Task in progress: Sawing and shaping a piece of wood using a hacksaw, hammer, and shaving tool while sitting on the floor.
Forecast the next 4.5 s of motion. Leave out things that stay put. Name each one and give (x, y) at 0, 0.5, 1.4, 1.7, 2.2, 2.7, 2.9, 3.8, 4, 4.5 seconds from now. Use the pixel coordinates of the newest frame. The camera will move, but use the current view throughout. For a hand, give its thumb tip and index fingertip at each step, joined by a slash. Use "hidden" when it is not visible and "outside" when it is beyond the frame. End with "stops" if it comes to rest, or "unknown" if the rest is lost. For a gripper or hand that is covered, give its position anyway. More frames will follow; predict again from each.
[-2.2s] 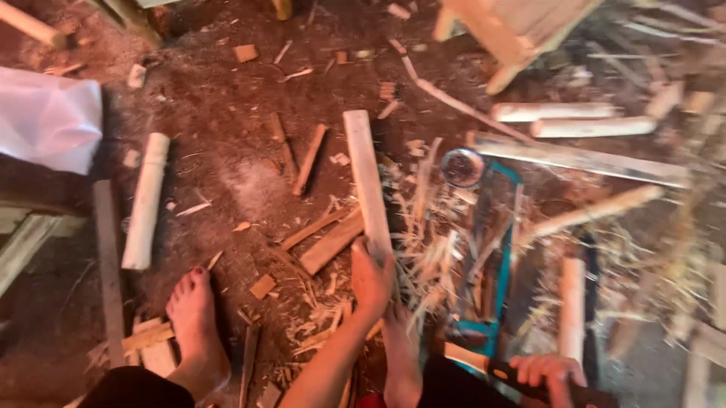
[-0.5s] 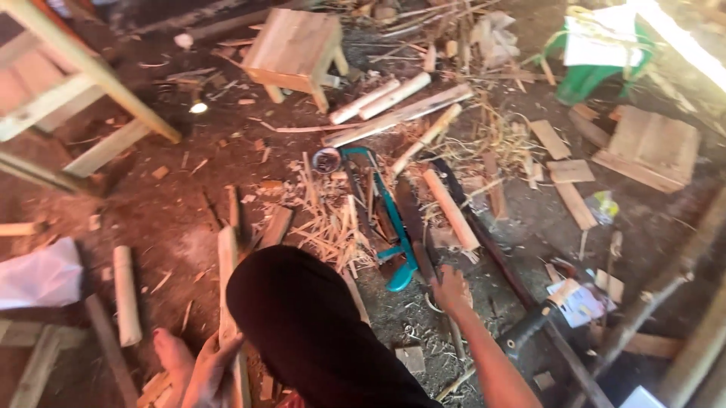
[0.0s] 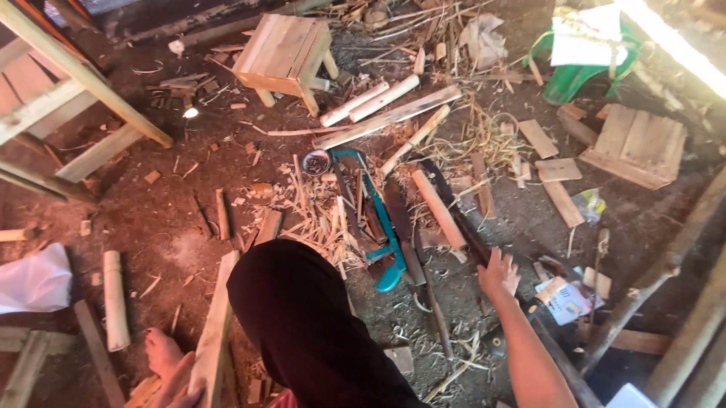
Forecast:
flat wooden plank: hidden hidden outside outside (0, 375) (28, 329) (39, 317) (70, 317) (69, 324) (81, 333)
hooked machete with long dark handle: (476, 246) (496, 272) (559, 356) (439, 323) (291, 327) (223, 335) (198, 349) (219, 338) (250, 329) (245, 344)
right hand: (477, 268)/(494, 260) (496, 278)/(491, 292) outside/(502, 382) (384, 388)/(367, 358) (255, 318)/(235, 327) (187, 325)/(185, 344) (173, 342)/(168, 357) (198, 333)/(194, 354) (225, 316)/(220, 335) (220, 330)/(220, 355)

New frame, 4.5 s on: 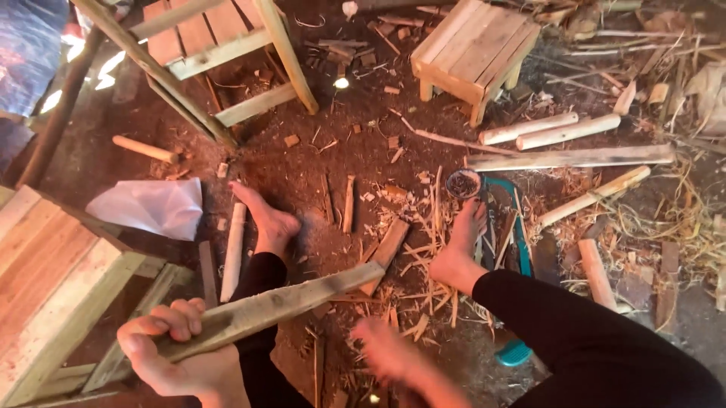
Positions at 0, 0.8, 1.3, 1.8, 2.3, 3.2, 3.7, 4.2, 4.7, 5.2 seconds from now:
flat wooden plank: (276, 306) (269, 316) (274, 340) (313, 353) (295, 361) (214, 229) (283, 272) (301, 310) (315, 283) (294, 269)
hooked machete with long dark handle: (365, 329) (368, 318) (377, 313) (386, 322) (416, 369) (407, 310) (432, 324) (434, 336) (420, 330) (395, 326)
left hand: (129, 338)/(158, 335) (164, 341)/(179, 343) (170, 350)/(183, 354) (264, 351)/(262, 350) (327, 334)/(291, 328) (254, 205)/(207, 205) (305, 216)/(279, 230) (287, 267)/(268, 279) (238, 262)/(224, 271) (204, 252)/(194, 258)
right hand: (362, 320)/(353, 341) (363, 324)/(363, 321) (374, 315)/(375, 330) (384, 322)/(378, 329) (406, 342)/(386, 335) (415, 307)/(395, 307) (438, 310)/(413, 326) (438, 314)/(425, 338) (413, 331)/(411, 353) (398, 338)/(399, 343)

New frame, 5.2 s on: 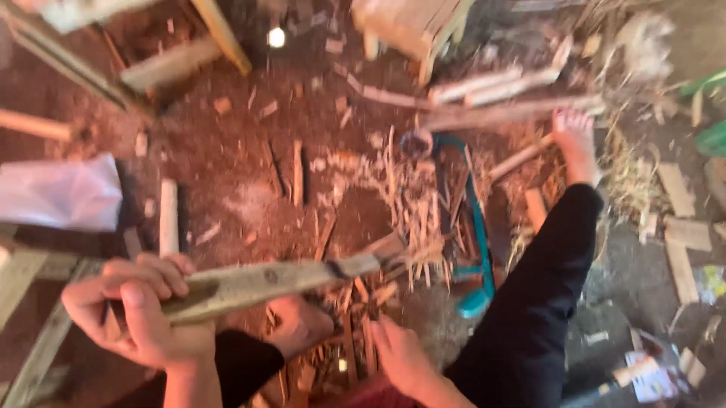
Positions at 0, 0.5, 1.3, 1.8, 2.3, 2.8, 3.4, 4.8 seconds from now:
flat wooden plank: (255, 284) (224, 287) (204, 293) (267, 281) (326, 287) (294, 290) (274, 292) (251, 281)
hooked machete with long dark handle: (372, 317) (393, 302) (362, 344) (421, 295) (420, 297) (405, 306) (383, 305) (329, 328)
left hand: (129, 282)/(117, 292) (42, 334)/(91, 284) (6, 369)/(80, 283) (182, 272)/(186, 260) (280, 282)/(284, 274) (216, 275)/(207, 271) (120, 319)/(141, 310) (104, 298)/(120, 303)
right hand: (377, 330)/(378, 334) (400, 292)/(384, 312) (357, 333)/(361, 340) (423, 286)/(417, 300) (422, 287)/(414, 304) (402, 303)/(406, 318) (373, 307)/(378, 323) (337, 349)/(340, 343)

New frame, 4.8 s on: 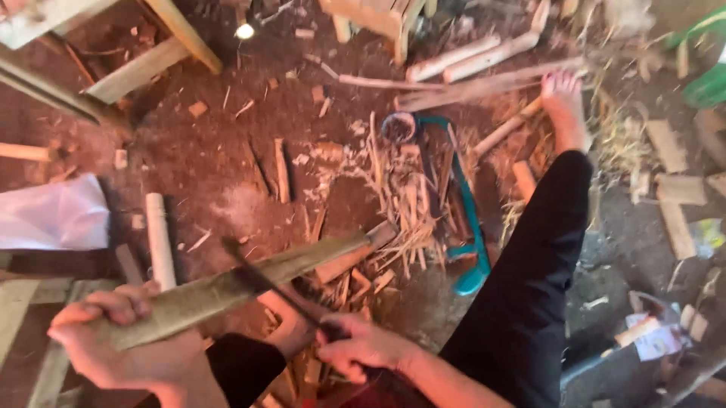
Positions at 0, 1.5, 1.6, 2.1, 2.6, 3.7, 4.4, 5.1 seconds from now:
flat wooden plank: (233, 289) (219, 286) (210, 296) (190, 320) (208, 319) (256, 323) (272, 271) (314, 295)
hooked machete with long dark handle: (321, 325) (323, 326) (352, 303) (384, 270) (321, 345) (355, 351) (425, 276) (438, 271)
left hand: (77, 324)/(94, 327) (52, 324)/(83, 315) (56, 329)/(83, 321) (131, 363)/(148, 303) (130, 342)/(160, 311) outside/(147, 359) (331, 253)/(305, 233) (318, 334)/(325, 279)
right hand: (331, 346)/(334, 340) (332, 350)/(331, 341) (347, 319)/(345, 316) (375, 281)/(382, 265) (329, 351)/(326, 362) (362, 358)/(357, 357) (435, 274)/(415, 297) (433, 265)/(421, 280)

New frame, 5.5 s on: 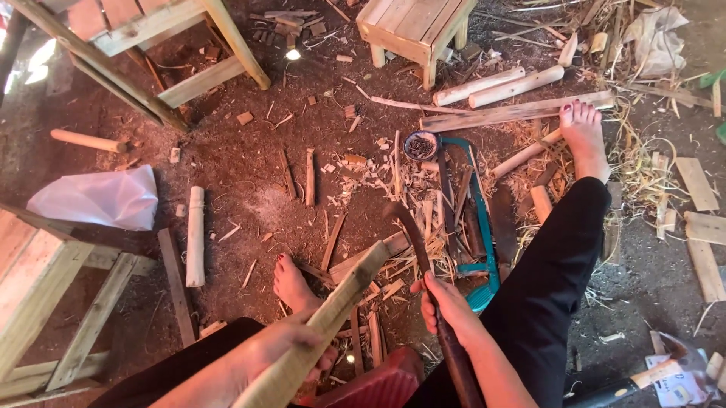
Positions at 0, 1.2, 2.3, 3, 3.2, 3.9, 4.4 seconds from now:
flat wooden plank: (315, 331) (246, 253) (248, 244) (256, 249) (257, 251) (238, 251) (240, 255)
hooked machete with long dark handle: (430, 286) (365, 291) (320, 300) (362, 286) (334, 314) (303, 318) (331, 304)
left hand: (322, 341)/(339, 313) (136, 266)/(158, 250) (155, 252)/(150, 233) (165, 257)/(161, 241) (166, 256)/(170, 238) (151, 271)/(152, 251) (152, 272)/(156, 250)
right hand: (428, 273)/(414, 293) (353, 283)/(357, 301) (329, 312)/(323, 308) (350, 300)/(349, 292) (328, 334)/(332, 323) (309, 347)/(310, 329) (325, 328)/(329, 319)

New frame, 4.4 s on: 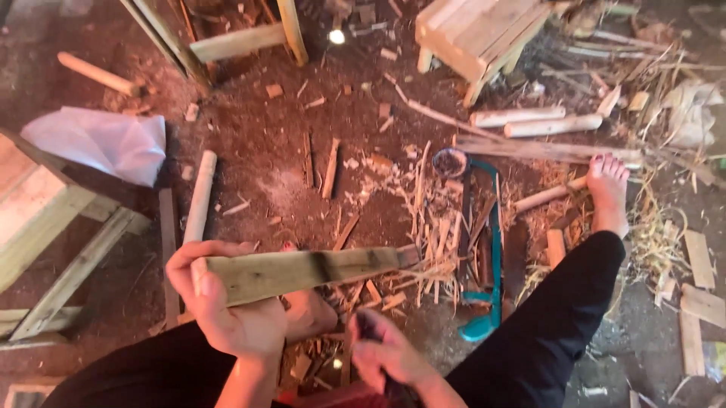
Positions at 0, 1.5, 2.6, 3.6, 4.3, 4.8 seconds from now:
flat wooden plank: (297, 271) (314, 275) (318, 282) (320, 261) (336, 271) (330, 276)
hooked machete with long dark handle: (364, 325) (357, 341) (385, 330) (440, 302) (406, 308) (406, 303)
left hand: (203, 280)/(206, 251) (201, 289)/(225, 259) (206, 294)/(206, 275) (314, 255)/(312, 232) (223, 293)/(258, 257) (220, 320)/(249, 261)
right hand: (355, 351)/(359, 341) (363, 389)/(360, 361) (379, 360)/(378, 348) (426, 309)/(428, 308) (401, 306)/(393, 315) (401, 305)/(398, 310)

